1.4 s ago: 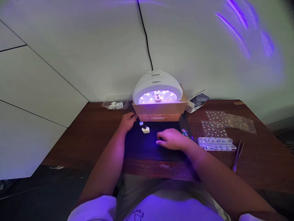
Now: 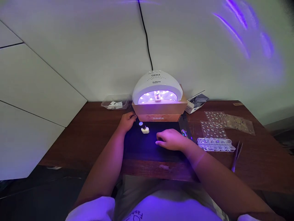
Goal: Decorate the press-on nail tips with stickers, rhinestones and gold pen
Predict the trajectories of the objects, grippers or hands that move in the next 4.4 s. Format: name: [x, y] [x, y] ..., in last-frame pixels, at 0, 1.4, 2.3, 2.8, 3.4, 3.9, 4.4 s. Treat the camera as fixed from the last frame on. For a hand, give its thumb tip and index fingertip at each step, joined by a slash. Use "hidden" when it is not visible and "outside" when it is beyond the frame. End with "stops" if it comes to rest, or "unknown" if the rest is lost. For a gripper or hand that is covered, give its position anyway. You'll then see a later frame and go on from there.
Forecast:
gold holder strip with nail tips: hidden [74, 140] [76, 141] [77, 141] [98, 130] [142, 113] [142, 107]

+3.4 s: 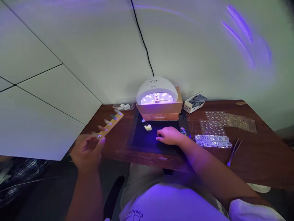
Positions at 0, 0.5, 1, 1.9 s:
gold holder strip with nail tips: [110, 125] [143, 112] [144, 107] [146, 102]
left hand: [102, 138]/[97, 138] [138, 121]/[136, 121] [142, 115]/[140, 116] [148, 106]/[145, 106]

